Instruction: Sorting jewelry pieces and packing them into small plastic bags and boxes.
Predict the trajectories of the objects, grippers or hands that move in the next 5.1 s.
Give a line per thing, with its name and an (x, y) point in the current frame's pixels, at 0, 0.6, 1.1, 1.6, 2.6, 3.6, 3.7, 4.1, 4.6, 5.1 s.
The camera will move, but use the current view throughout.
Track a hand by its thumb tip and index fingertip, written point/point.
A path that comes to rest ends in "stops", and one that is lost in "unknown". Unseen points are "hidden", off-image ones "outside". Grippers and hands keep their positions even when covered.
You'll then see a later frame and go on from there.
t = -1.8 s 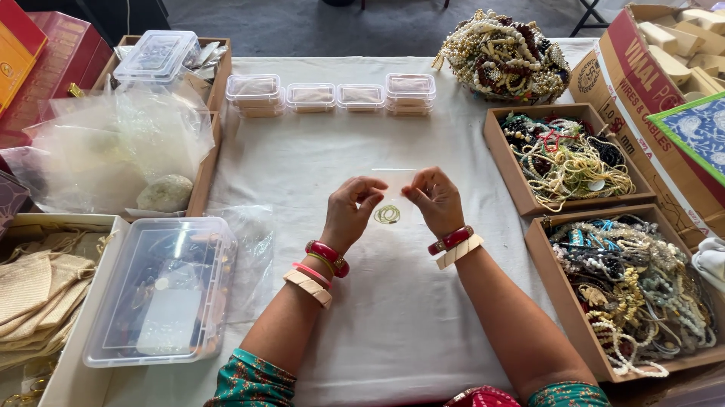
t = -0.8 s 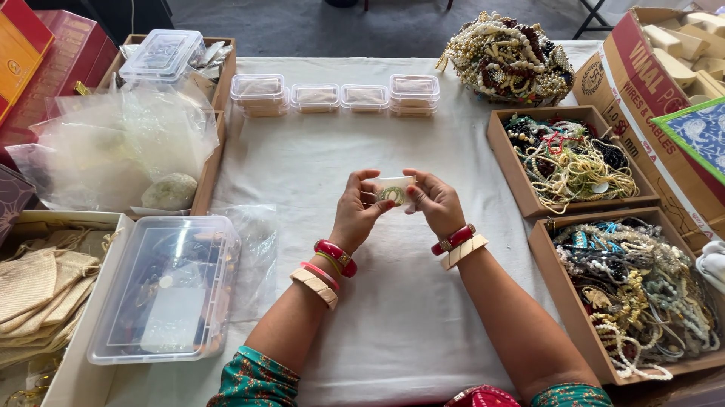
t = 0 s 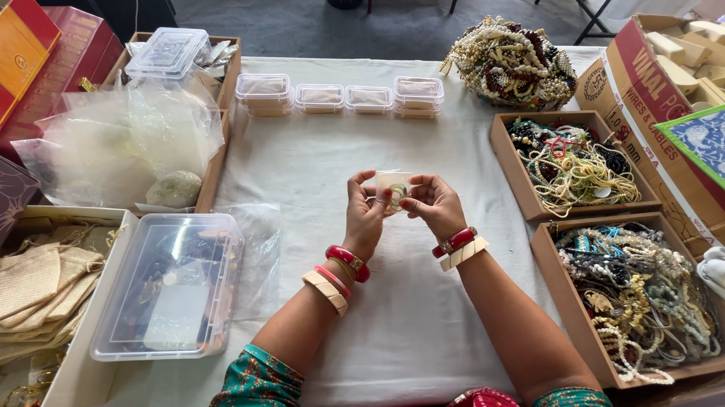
small clear plastic bag with coiled jewelry: (393, 190) (394, 195) (400, 197) (399, 199) (401, 190) (394, 196) (396, 198) (395, 200) (395, 202) (394, 210)
left hand: (386, 187)/(376, 174) (391, 190)/(389, 184) (397, 191)/(394, 181) (393, 191)/(393, 195) (392, 185)/(387, 197) (378, 183)/(382, 179) (382, 186)/(385, 182) (395, 190)/(392, 182) (388, 182)/(394, 187) (389, 185)/(396, 190)
right hand: (404, 198)/(409, 185) (413, 191)/(415, 176) (409, 195)/(412, 174) (408, 200)/(407, 187) (405, 197)/(406, 187) (397, 208)/(404, 201) (399, 206)/(407, 205) (401, 202)/(406, 204) (405, 191)/(409, 188) (406, 190)/(406, 194)

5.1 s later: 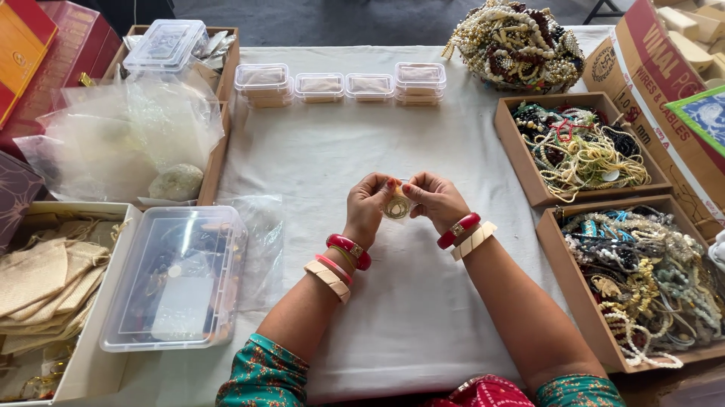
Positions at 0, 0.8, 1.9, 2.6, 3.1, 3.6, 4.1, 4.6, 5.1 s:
small clear plastic bag with coiled jewelry: (397, 205) (405, 184) (398, 197) (398, 209) (403, 209) (399, 212) (396, 211) (380, 214) (388, 214)
beige cloth drawstring pouch: hidden hidden hidden hidden hidden hidden hidden (256, 241) (336, 275)
left hand: (391, 179)/(398, 184) (399, 194)/(396, 169) (282, 261)/(269, 251) (285, 227)/(264, 212) (93, 193)/(81, 198) (53, 290)/(8, 301) (31, 271)/(11, 278) (229, 232)/(238, 218) (334, 248)/(350, 245)
right hand: (408, 184)/(409, 189) (421, 184)/(414, 183) (413, 188)/(406, 188) (409, 200)/(404, 199) (414, 199)/(411, 197) (410, 200)/(410, 201) (407, 201)/(405, 200) (393, 204)/(389, 202) (398, 204)/(392, 203)

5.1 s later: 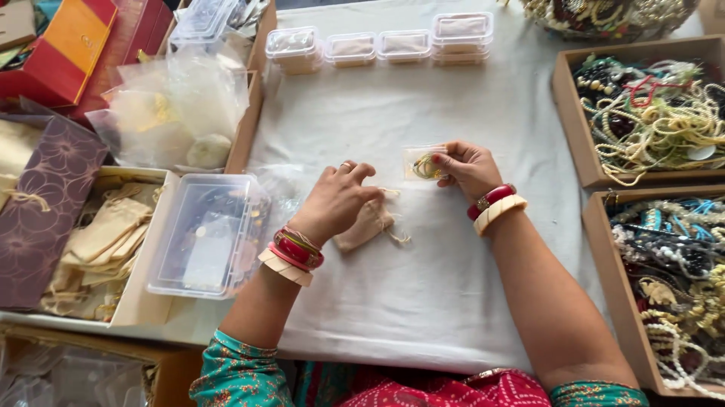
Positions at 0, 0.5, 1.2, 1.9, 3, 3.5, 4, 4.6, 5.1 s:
small clear plastic bag with coiled jewelry: (425, 164) (415, 165) (398, 168) (391, 178) (405, 211) (410, 218) (390, 180) (353, 199) (364, 189)
beige cloth drawstring pouch: (365, 225) (367, 224) (365, 220) (365, 217) (371, 242) (376, 242) (344, 177) (345, 174) (345, 151)
left hand: (364, 198)/(379, 196) (366, 204)/(364, 195) (366, 194)/(365, 193) (365, 195)/(362, 195) (375, 199)/(373, 200) (388, 201)/(383, 204) (354, 159)/(316, 134) (312, 157)/(333, 149) (314, 167)/(377, 150)
right hand: (436, 154)/(431, 152) (427, 154)/(425, 155) (411, 158)/(409, 154) (404, 169)/(401, 162) (402, 200)/(399, 198) (407, 205)/(405, 205) (400, 169)/(400, 169) (361, 206)/(361, 203) (366, 200)/(367, 196)

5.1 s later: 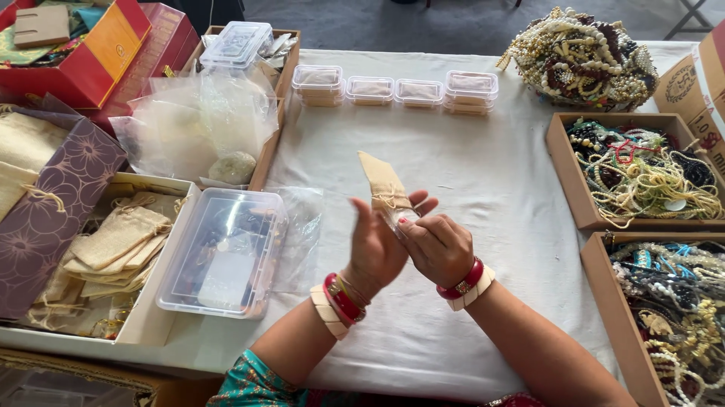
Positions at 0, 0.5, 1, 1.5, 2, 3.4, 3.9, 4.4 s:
small clear plastic bag with coiled jewelry: (400, 218) (406, 219) (419, 209) (417, 212) (408, 219) (424, 202) (413, 205) hidden
beige cloth drawstring pouch: (384, 183) (376, 189) (402, 198) (405, 210) (402, 210) (405, 229) (409, 237) (411, 229)
left hand: (355, 194)/(408, 186) (367, 194)/(422, 201) (415, 212)/(438, 209) (399, 206)/(391, 208) (398, 208)/(391, 212) (409, 211)/(407, 211) (424, 234)/(418, 208) (420, 224)/(407, 187)
right hand: (399, 228)/(403, 224) (403, 225)/(410, 227) (421, 210)/(426, 204) (420, 211)/(423, 205) (413, 223)/(411, 220) (432, 204)/(433, 184) (422, 206)/(420, 193) (413, 225)/(409, 202)

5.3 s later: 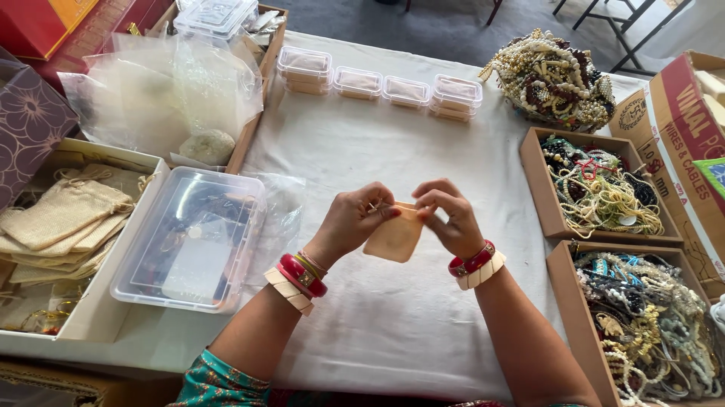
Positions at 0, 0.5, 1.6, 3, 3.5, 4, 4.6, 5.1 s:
beige cloth drawstring pouch: (394, 233) (391, 237) (394, 224) (410, 216) stops
small clear hinged box with red sticker: hidden hidden hidden hidden hidden outside (216, 198) (413, 193)
left hand: (398, 209)/(390, 204) (397, 201)/(391, 204) (359, 186)/(369, 182) (10, 384)/outside (42, 404)/(3, 387) outside (228, 218)/(189, 193) (397, 217)/(415, 163)
right hand: (414, 214)/(415, 207) (400, 229)/(401, 221) (432, 208)/(430, 190) unknown

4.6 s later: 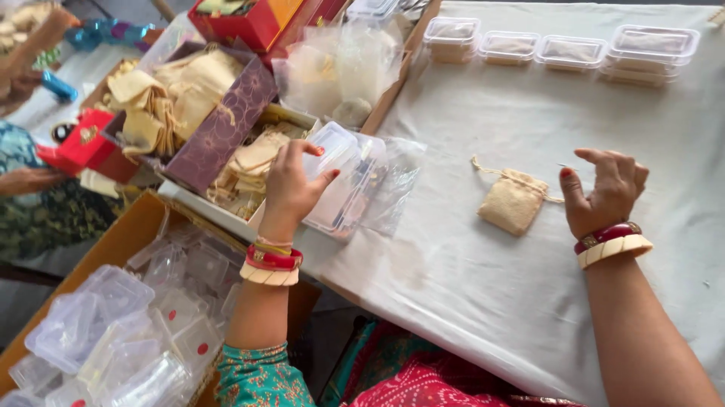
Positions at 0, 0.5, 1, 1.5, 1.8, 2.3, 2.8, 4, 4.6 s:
beige cloth drawstring pouch: (513, 201) (513, 201) (513, 201) (513, 201) (513, 201) (520, 198) (530, 179) (516, 184) (527, 179)
small clear hinged box with red sticker: (332, 155) (511, 166) (511, 172) (513, 177) (517, 208) (480, 141) (469, 145) (518, 159) (535, 162)
left hand: (339, 171)/(315, 150) (493, 190)/(512, 132) (509, 169)/(509, 150) (514, 182)/(531, 156) (501, 187)/(515, 169) (464, 123)/(461, 137) (451, 120)/(457, 132) (498, 193)/(495, 184) (499, 195)/(494, 190)
right hand: (565, 171)/(580, 162) (566, 165)/(559, 147) (540, 173)/(539, 160) (529, 179)/(526, 175) (560, 169)/(552, 173) (536, 176)/(554, 176) (551, 177)/(557, 157) (520, 203)/(531, 190) (558, 199)/(529, 198)

